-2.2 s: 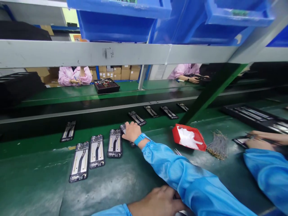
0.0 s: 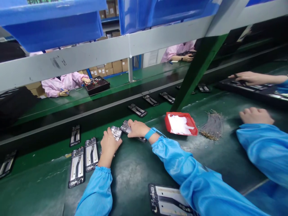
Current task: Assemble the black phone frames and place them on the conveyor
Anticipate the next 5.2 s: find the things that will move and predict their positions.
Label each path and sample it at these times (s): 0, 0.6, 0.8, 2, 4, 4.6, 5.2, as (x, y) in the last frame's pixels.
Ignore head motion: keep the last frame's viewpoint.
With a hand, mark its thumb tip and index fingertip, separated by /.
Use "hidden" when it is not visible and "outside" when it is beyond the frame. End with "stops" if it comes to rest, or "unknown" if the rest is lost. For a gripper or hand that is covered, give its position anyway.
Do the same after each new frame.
black phone frame: (114, 137) (105, 144) (103, 146) (112, 138) hidden (121, 116) (121, 116)
black phone frame: (133, 131) (128, 130) (127, 130) (145, 120) (135, 112) stops
black phone frame: (75, 135) (75, 135) (75, 135) (75, 135) (75, 135) (97, 129) (99, 126)
right hand: (130, 135)/(129, 126) (132, 134)/(127, 125) (131, 134)/(126, 125) (148, 127)/(141, 110) unknown

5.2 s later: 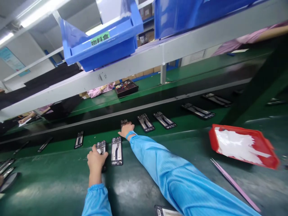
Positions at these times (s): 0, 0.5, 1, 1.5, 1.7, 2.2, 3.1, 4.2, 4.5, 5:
black phone frame: (102, 154) (116, 144) (117, 122) (153, 127) stops
black phone frame: (117, 151) (137, 147) (159, 142) (164, 144) (163, 143) (157, 142) (157, 145) (171, 155) stops
black phone frame: (125, 125) (127, 118) (162, 118) stops
left hand: (105, 151)/(95, 145) (121, 147)/(111, 140) (124, 122)/(115, 116) (162, 145)/(160, 139) (163, 145)/(158, 141) (157, 142)/(154, 139) (153, 141)/(149, 139) (172, 157)/(163, 144) (171, 156)/(164, 147) (172, 156)/(164, 147)
right hand: (119, 131)/(124, 126) (124, 123)/(129, 116) (167, 159)/(162, 137) (170, 161)/(171, 140) (174, 154)/(176, 149) (173, 159)/(168, 155) (217, 141)/(207, 127) (175, 158)/(170, 155) stops

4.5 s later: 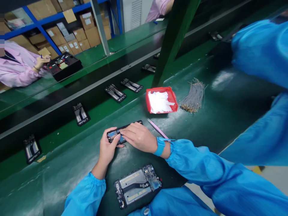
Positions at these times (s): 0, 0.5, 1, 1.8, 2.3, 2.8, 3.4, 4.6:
black phone frame: (123, 133) (124, 131) (116, 127) (121, 128) (122, 132) (120, 136) (122, 135) (124, 146)
left hand: (120, 135)/(115, 129) (120, 135)/(114, 129) (109, 129)/(104, 125) (114, 134)/(108, 129) (118, 138)/(111, 133) (115, 133)/(111, 130) (112, 132)/(110, 125) (121, 138)/(117, 133)
right hand: (123, 135)/(120, 133) (123, 135)/(119, 132) (130, 121)/(126, 112) (123, 126)/(125, 112) (117, 134)/(123, 115) (122, 133)/(124, 126) (124, 134)/(124, 129) (121, 139)/(119, 136)

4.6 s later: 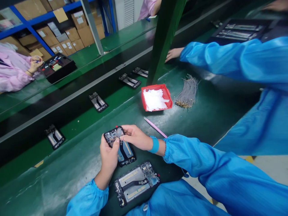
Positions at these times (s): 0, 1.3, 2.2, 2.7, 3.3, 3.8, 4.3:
black phone frame: (120, 146) (86, 109) stops
black phone frame: (55, 137) (55, 133) (108, 129) (107, 126) (107, 128) (114, 131) (122, 129)
left hand: (118, 137)/(113, 133) (64, 131)/(47, 134) (111, 134)/(108, 134) (107, 130)/(107, 126) (105, 129)/(103, 127) (107, 130)/(104, 127) (118, 134)/(111, 127)
right hand: (118, 138)/(115, 135) (113, 138)/(114, 141) (118, 128)/(125, 130) (118, 136)/(116, 134) (155, 92)/(154, 91) (125, 131)/(120, 130) (119, 131)/(117, 131)

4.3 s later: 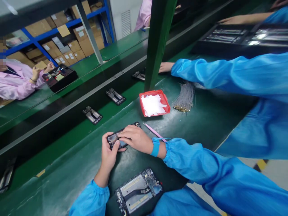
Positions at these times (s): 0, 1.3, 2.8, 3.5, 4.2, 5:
black phone frame: (123, 136) (122, 136) (118, 135) (118, 138) (122, 149) (121, 152)
left hand: (119, 141)/(112, 134) (118, 138)/(113, 133) (117, 141)/(110, 137) (113, 137)/(107, 127) (121, 142)/(115, 135) (119, 142)/(116, 139)
right hand: (120, 138)/(118, 138) (121, 139)/(118, 137) (117, 138)/(121, 120) (122, 135)/(121, 128) (120, 141)/(115, 133) (121, 144)/(120, 140)

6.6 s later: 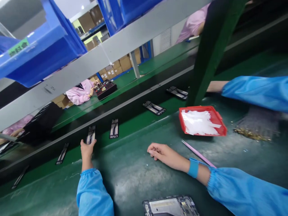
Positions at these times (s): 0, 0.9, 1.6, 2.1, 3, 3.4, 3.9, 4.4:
black phone frame: (91, 136) (154, 135) (155, 135) (160, 134) (164, 138) (164, 138) (166, 137) (166, 137)
left hand: (97, 138)/(86, 138) (145, 144)/(146, 145) (143, 141)/(143, 140) (138, 138)/(139, 136) (154, 147)/(145, 137) (153, 146)/(147, 139) stops
right hand: (147, 151)/(149, 154) (153, 148)/(156, 146) (179, 125)/(177, 126) (156, 146)/(151, 147) (156, 146)/(152, 144) stops

